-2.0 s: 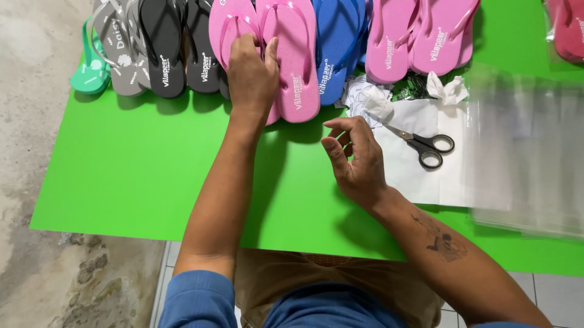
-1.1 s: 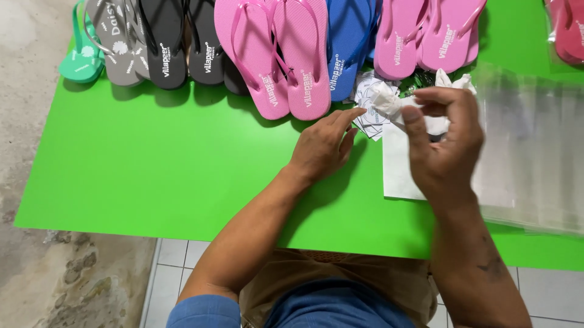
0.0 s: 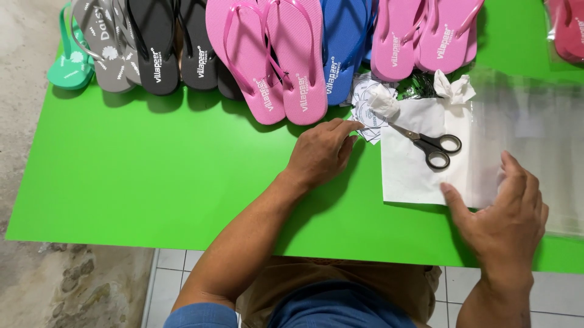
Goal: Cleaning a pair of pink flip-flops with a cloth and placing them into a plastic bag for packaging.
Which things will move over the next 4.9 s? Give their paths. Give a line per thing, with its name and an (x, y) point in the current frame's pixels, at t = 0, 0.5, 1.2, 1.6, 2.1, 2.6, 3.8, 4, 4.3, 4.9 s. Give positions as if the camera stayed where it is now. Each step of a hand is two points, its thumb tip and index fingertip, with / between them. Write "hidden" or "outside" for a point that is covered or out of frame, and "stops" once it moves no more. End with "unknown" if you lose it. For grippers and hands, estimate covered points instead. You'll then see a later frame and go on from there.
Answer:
pair of pink flip-flops: (270, 53) (270, 53) (270, 53) (270, 53) (270, 53) (270, 53) (272, 51) (268, 41) (265, 17) (377, 60)
clear plastic bag with white header: hidden (543, 143) (556, 127) (491, 162) (454, 166) (427, 172) (270, 181) stops
left hand: (352, 138)/(360, 127) (353, 138)/(361, 127) (360, 138)/(368, 130) (388, 164)/(394, 139) (380, 160)/(383, 152) (323, 160)/(320, 169) (268, 99)/(255, 111) (261, 94)/(252, 103) (230, 67)/(225, 68) (378, 123)/(362, 110)
right hand: (444, 190)/(508, 157) (519, 165)/(532, 198) outside/(578, 182) (393, 209)/(397, 194) (509, 166)/(566, 165) (546, 170)/(545, 189) (310, 93)/(332, 74) (302, 86)/(314, 78) (314, 47)/(333, 38) (395, 110)/(406, 101)

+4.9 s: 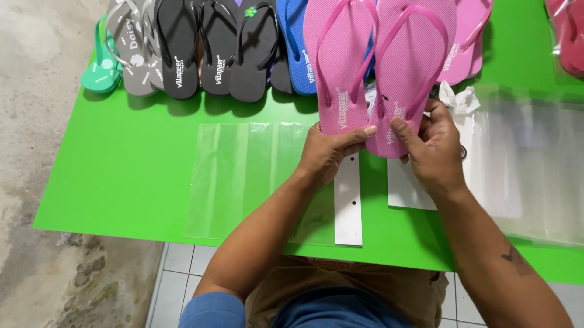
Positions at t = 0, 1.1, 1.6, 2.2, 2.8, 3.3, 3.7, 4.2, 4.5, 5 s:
pair of pink flip-flops: (376, 68) (387, 67) (395, 65) (431, 131) (426, 101) (409, 110) (405, 110) stops
left hand: (378, 128)/(364, 116) (388, 137)/(373, 130) (384, 141)/(372, 131) (349, 186)/(352, 169) (361, 115)/(359, 110) (340, 105)/(345, 109) (336, 102)/(341, 102) stops
right hand: (394, 116)/(406, 108) (402, 109)/(413, 106) (415, 104)/(420, 101) (529, 93)/(498, 91) (510, 84)/(503, 98) (488, 90)/(478, 97) (484, 91)/(477, 79) (470, 97)/(466, 84) (468, 99)/(464, 89) (463, 100)/(458, 91)

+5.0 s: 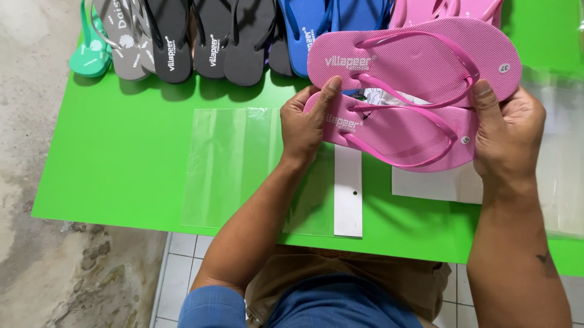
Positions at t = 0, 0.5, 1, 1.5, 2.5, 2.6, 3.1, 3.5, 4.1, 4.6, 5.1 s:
pair of pink flip-flops: (409, 97) (430, 81) (458, 75) (437, 150) (394, 164) (387, 166) (359, 170) (359, 155) (330, 154) (320, 152) (317, 160)
clear plastic bag with white header: (274, 169) (274, 169) (274, 169) (269, 167) (282, 161) (280, 163) (279, 164) (279, 152) (287, 164) (277, 161) (271, 164)
left hand: (336, 83)/(340, 88) (297, 75)/(302, 79) (368, 173)/(345, 152) (342, 157)/(329, 142) (360, 154)/(362, 133) (360, 159)/(362, 134) (359, 187)/(365, 153) (357, 201)/(352, 163) (375, 203)/(379, 174) (366, 169)/(366, 126) (347, 155)/(336, 112)
right hand: (478, 81)/(472, 71) (504, 69)/(502, 67) (546, 70)/(519, 64) (503, 121)/(494, 120) (459, 140)/(443, 147) (455, 139)/(443, 151) (417, 161)/(407, 156) (425, 153)/(414, 142) (379, 168)/(372, 170) (374, 176)/(373, 161) (377, 159)/(365, 170)

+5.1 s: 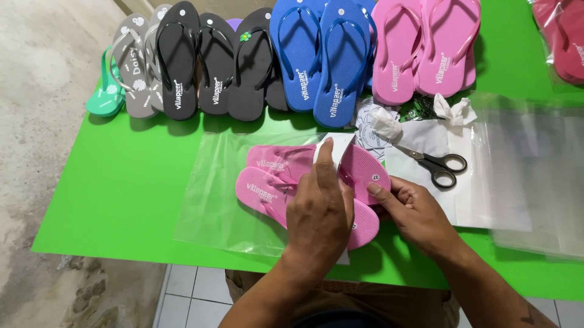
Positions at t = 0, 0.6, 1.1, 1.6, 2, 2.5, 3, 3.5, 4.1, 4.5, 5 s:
pair of pink flip-flops: (313, 189) (291, 199) (303, 196) (305, 184) (288, 188) (292, 195) (285, 207) (284, 212) (277, 196) (279, 194) (271, 187)
clear plastic bag with white header: (267, 193) (252, 199) (255, 197) (265, 185) (284, 191) (296, 198) (295, 209) (291, 212) (287, 197) (287, 194) (282, 188)
left hand: (341, 183)/(327, 143) (323, 171)/(302, 122) (329, 159)/(319, 165) (342, 154)/(341, 168) (372, 177)/(372, 186) (272, 151)/(254, 143) (226, 159)/(204, 154) (230, 157)/(208, 150) (312, 202)/(291, 194) (363, 257)/(355, 263) (356, 245)/(345, 256)
right hand: (370, 186)/(359, 197) (344, 208)/(334, 205) (349, 205)/(347, 200) (353, 190)/(363, 195) (353, 193)/(350, 198) (372, 193)/(381, 179) (352, 226)/(333, 204) (350, 247)/(341, 229) (338, 236)/(340, 224) (347, 211)/(358, 210) (355, 200)/(361, 195)

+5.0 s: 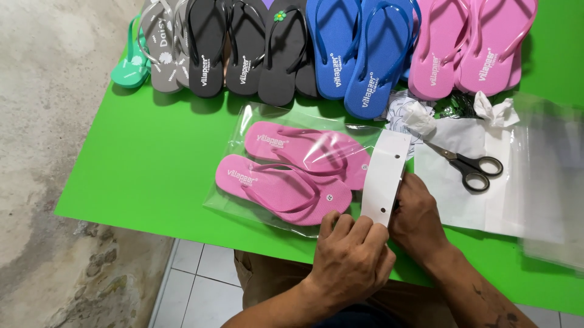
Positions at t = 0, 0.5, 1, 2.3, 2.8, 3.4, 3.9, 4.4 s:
left hand: (383, 240)/(371, 249) (395, 254)/(373, 254) (273, 153)/(261, 137) (278, 157)/(252, 132) (288, 144)/(260, 126) (392, 117)/(390, 122) (389, 113)/(382, 122) (393, 112)/(385, 118)
right hand: (380, 194)/(388, 190) (361, 213)/(343, 188) (339, 225)/(325, 194) (335, 215)/(353, 154) (445, 166)/(430, 162) (428, 148)/(414, 134) stops

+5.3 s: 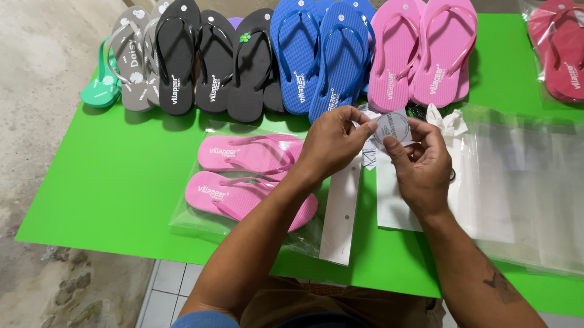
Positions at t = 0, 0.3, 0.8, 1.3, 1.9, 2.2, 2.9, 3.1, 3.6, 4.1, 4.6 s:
pair of pink flip-flops: (253, 179) (253, 179) (253, 179) (253, 179) (253, 179) (253, 179) (253, 179) (253, 179) (262, 203) (274, 233) (331, 215)
clear plastic bag with white header: (266, 191) (266, 191) (266, 191) (266, 191) (265, 190) (270, 190) (272, 192) (279, 193) (285, 204) (299, 227) (344, 202)
small paper label with round logo: (391, 128) (379, 143) (372, 158) (387, 146) (356, 183) (313, 186) (306, 190) (306, 190) (308, 197) (314, 203) (337, 157)
left hand: (368, 124)/(367, 123) (370, 147)/(367, 147) (356, 159)/(358, 164) (373, 187)/(348, 179) (346, 220)/(345, 216) (359, 226)/(353, 221) (369, 235)/(353, 227) (374, 231)/(359, 213) (300, 147)/(275, 134) (317, 140)/(317, 144) (293, 120)/(294, 128)
right hand: (386, 137)/(407, 121) (394, 135)/(385, 155) (393, 138)/(382, 156) (400, 141)/(405, 147) (368, 173)/(368, 184) (352, 177)/(355, 195) (386, 141)/(374, 163) (356, 167)/(368, 179) (359, 164)/(362, 163) (364, 147)/(357, 145) (395, 129)/(386, 138)

